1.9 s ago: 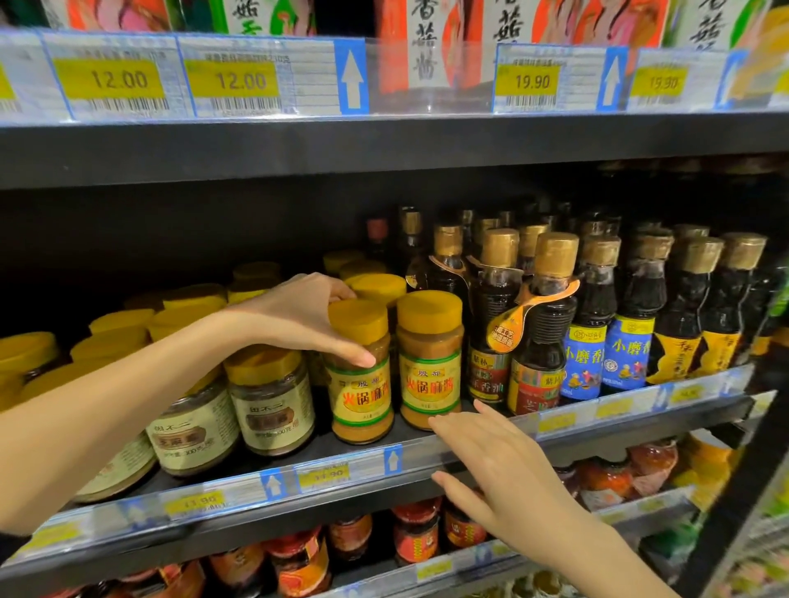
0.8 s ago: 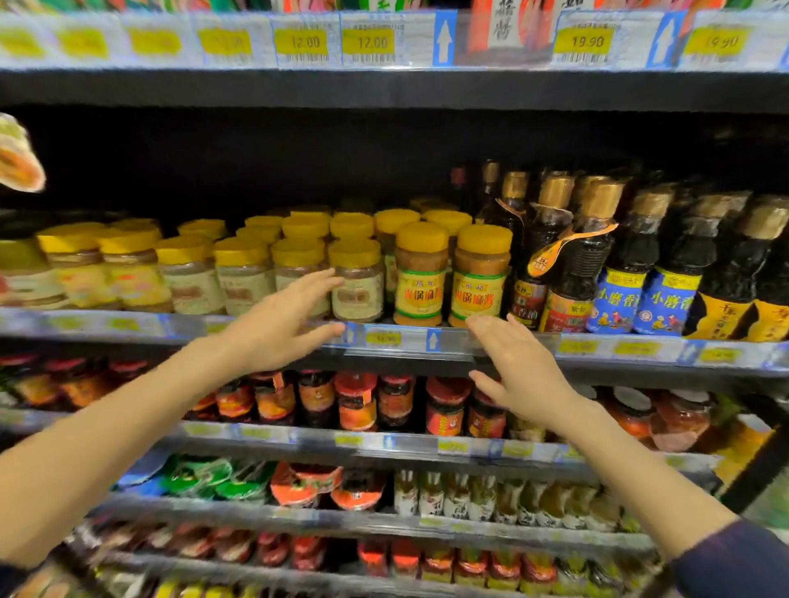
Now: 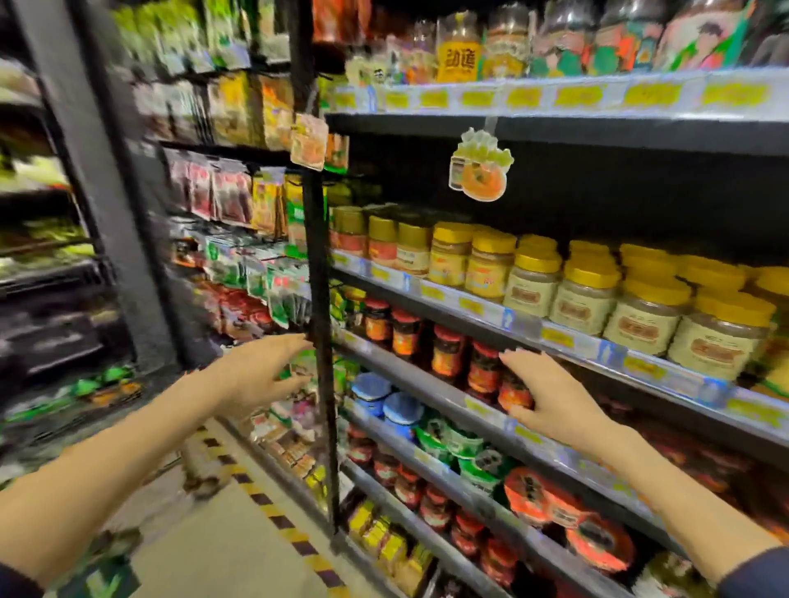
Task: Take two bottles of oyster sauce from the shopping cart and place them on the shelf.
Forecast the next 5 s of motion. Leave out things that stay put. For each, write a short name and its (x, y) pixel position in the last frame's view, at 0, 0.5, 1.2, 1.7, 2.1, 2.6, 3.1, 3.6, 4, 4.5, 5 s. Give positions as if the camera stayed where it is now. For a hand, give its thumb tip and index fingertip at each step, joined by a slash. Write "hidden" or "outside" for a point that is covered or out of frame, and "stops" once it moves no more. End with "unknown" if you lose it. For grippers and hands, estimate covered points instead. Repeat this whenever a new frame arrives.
green-label oyster sauce squeeze bottle: hidden (87, 390) (87, 390) (87, 390) (87, 390) (87, 390) (87, 390) (87, 389) (83, 383) (68, 371) (51, 334)
green-label oyster sauce squeeze bottle: hidden (117, 377) (117, 377) (117, 377) (117, 377) (117, 377) (117, 377) (118, 378) (120, 380) (108, 370) (94, 331)
left hand: (311, 375)/(316, 337) (35, 393)/(38, 357) outside outside outside (49, 358)/(35, 367) (86, 390)/(71, 402) (102, 380)/(89, 404) (98, 380)/(92, 391) (82, 372)/(75, 376) (62, 337)/(56, 339)
right hand: (497, 401)/(492, 348) (231, 361)/(227, 323) (120, 301)/(108, 283) (74, 305)/(68, 292) (67, 313)/(74, 304) (90, 336)/(98, 333) (108, 370)/(119, 368) (110, 383)/(127, 385) (112, 385)/(128, 387) (98, 370)/(115, 376) (80, 329)/(103, 340)

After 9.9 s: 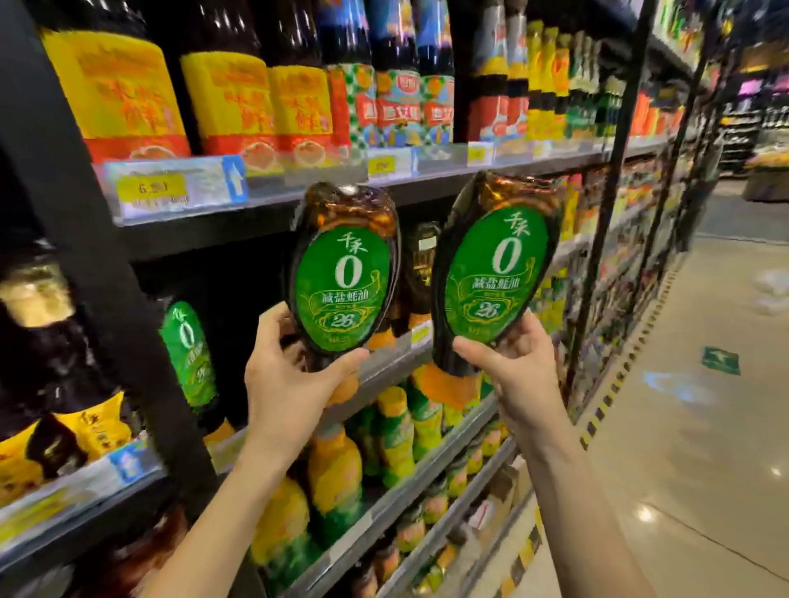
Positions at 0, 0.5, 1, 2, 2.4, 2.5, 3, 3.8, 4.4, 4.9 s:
green-label oyster sauce squeeze bottle: (343, 286) (324, 307) (286, 312) (275, 317) (269, 317) (274, 314) (295, 306) (268, 332) stops
green-label oyster sauce squeeze bottle: (491, 281) (422, 261) (355, 285) (322, 305) (322, 307) (327, 303) (364, 287) stops
left hand: (369, 353)/(315, 300) (355, 352)/(294, 321) (327, 354)/(270, 331) (313, 362)/(269, 339) (310, 365)/(259, 342) (313, 363)/(264, 338) (319, 353)/(267, 326) (299, 364)/(238, 351) (295, 361)/(238, 357) (293, 358)/(213, 362)
right hand: (456, 351)/(478, 299) (405, 320)/(405, 282) (342, 338)/(344, 299) (321, 348)/(311, 315) (321, 348)/(319, 309) (334, 346)/(334, 288) (318, 299)/(298, 240) (275, 316)/(258, 251) (265, 302)/(243, 251) (273, 302)/(260, 239)

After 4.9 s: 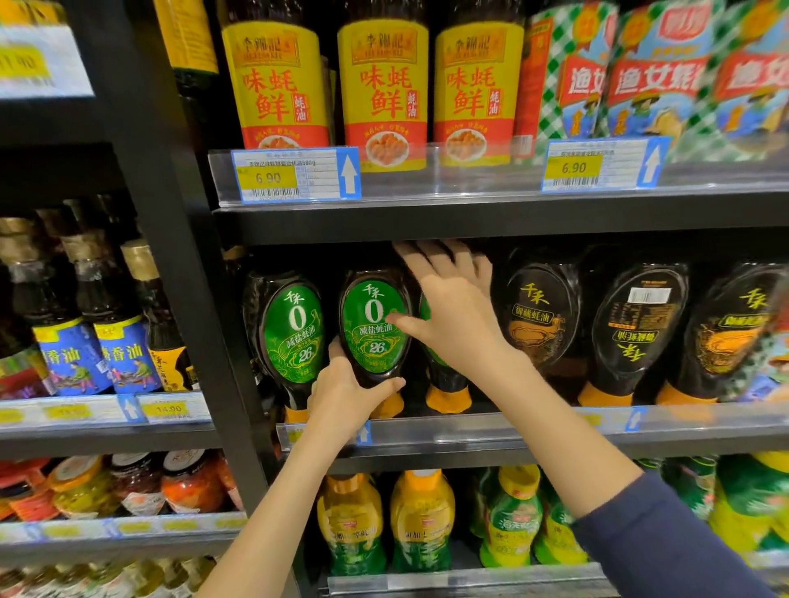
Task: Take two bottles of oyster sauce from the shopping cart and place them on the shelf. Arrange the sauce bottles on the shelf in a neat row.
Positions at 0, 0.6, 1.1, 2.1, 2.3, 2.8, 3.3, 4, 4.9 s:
green-label oyster sauce squeeze bottle: (446, 339) (453, 328) (455, 324) (453, 328) (453, 328) (453, 328) (453, 328) hidden hidden
left hand: (402, 374)/(339, 344) (399, 372)/(323, 322) (398, 371)/(326, 321) (400, 375)/(323, 317) (386, 384)/(320, 319) (324, 477)/(321, 407) outside outside outside
right hand: (386, 311)/(398, 239) (429, 378)/(510, 307) (434, 381)/(504, 300) (437, 377)/(507, 304) (449, 383)/(498, 319) (432, 492)/(441, 424) outside outside outside

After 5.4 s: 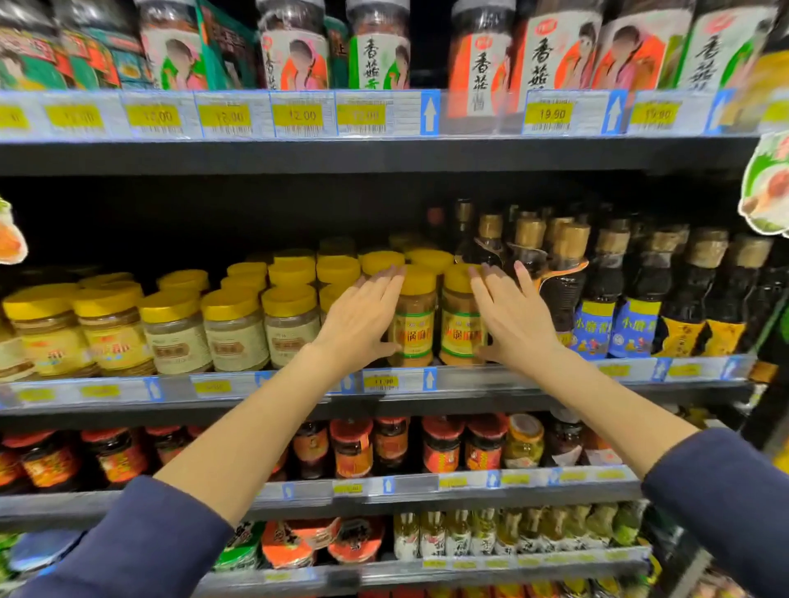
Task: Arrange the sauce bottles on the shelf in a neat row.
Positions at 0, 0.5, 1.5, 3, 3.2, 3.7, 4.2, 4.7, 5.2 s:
left hand: (402, 344)/(403, 261) (407, 341)/(408, 259) (347, 343)/(335, 257) (300, 349)/(300, 277) (277, 361)/(276, 283) (175, 361)/(178, 279) (188, 352)/(189, 283) (194, 349)/(200, 281) (136, 349)/(130, 269)
right hand: (485, 364)/(483, 279) (468, 370)/(477, 286) (409, 341)/(412, 264) (365, 359)/(358, 296) (345, 355)/(343, 286) (257, 365)/(256, 288) (255, 373)/(249, 303) (255, 365)/(251, 298) (186, 359)/(188, 288)

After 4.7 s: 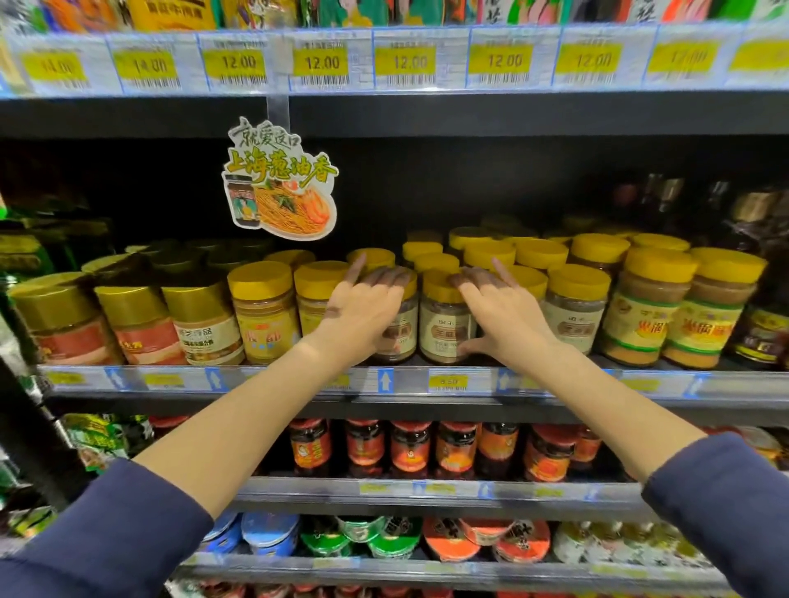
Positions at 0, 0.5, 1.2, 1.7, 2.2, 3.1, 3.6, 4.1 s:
left hand: (401, 336)/(409, 262) (358, 335)/(355, 247) (252, 355)/(254, 272) (273, 330)/(273, 257) (241, 351)/(239, 262) (132, 351)/(133, 264) (145, 345)/(146, 266) (155, 339)/(151, 266)
right hand: (466, 356)/(461, 283) (407, 348)/(409, 270) (347, 366)/(343, 278) (347, 357)/(340, 275) (313, 346)/(312, 264) (214, 355)/(202, 280) (228, 352)/(211, 282) (227, 353)/(213, 283)

